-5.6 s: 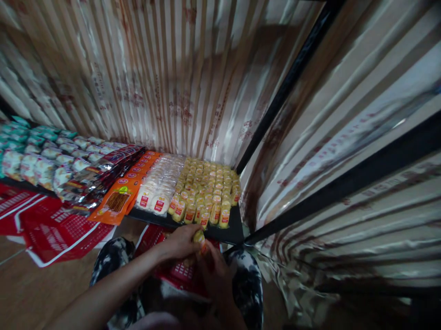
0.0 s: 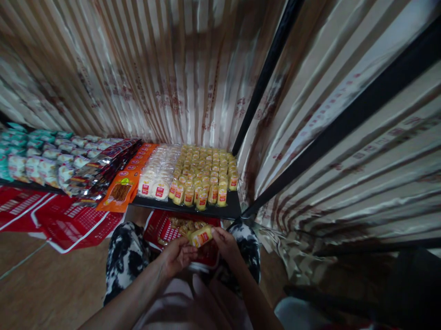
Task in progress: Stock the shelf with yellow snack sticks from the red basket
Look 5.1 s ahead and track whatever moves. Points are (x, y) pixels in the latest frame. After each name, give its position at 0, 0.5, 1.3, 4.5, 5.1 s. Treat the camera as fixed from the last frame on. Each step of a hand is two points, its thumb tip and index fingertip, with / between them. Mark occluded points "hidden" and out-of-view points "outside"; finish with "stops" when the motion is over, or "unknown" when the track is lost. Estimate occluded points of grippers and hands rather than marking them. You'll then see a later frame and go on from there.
yellow snack packet with red label: (202, 237) (206, 233) (238, 185) (234, 186) (234, 186)
left hand: (188, 240)/(194, 243) (203, 228)/(202, 229) (237, 185)/(241, 181) unknown
right hand: (212, 230)/(209, 236) (216, 237)/(210, 247) (234, 207)/(239, 196) unknown

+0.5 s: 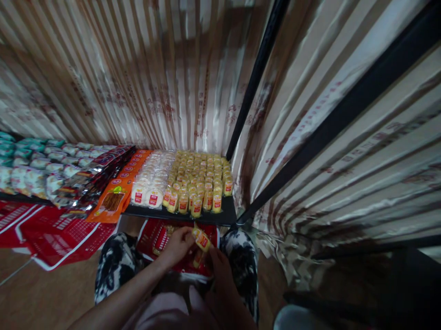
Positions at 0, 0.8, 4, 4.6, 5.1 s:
yellow snack packet with red label: (202, 240) (234, 190) (229, 191) stops
left hand: (198, 236)/(197, 237) (232, 190)/(236, 186) unknown
right hand: (211, 245)/(206, 256) (228, 214)/(234, 202) unknown

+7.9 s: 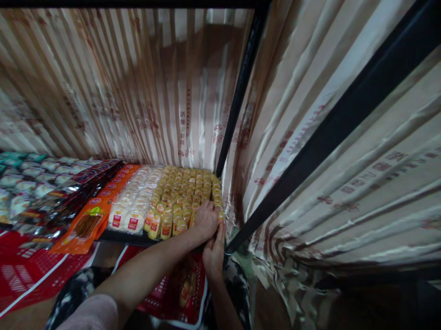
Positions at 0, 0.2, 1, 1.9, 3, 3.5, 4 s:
left hand: (219, 219)/(218, 212) (218, 218)/(217, 210) (216, 217)/(216, 211) (217, 246)/(221, 230) (213, 245)/(218, 226) stops
right hand: (212, 237)/(221, 224) (212, 236)/(222, 223) (218, 222)/(223, 214) (224, 219)/(220, 212) unknown

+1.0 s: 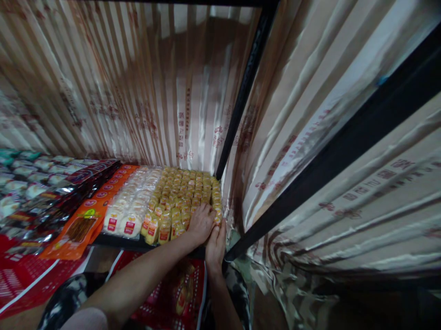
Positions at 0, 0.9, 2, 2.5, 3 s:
left hand: (216, 222)/(216, 216) (216, 252)/(221, 236) (213, 251)/(218, 231) stops

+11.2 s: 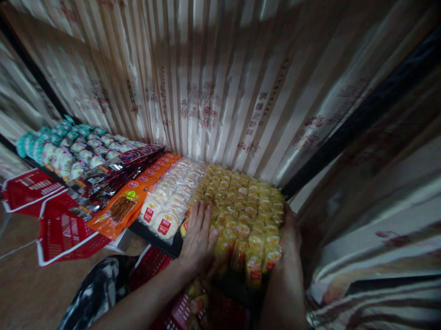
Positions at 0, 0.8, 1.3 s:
left hand: (214, 230)/(210, 207) (248, 295)/(257, 271) (243, 214)/(242, 196)

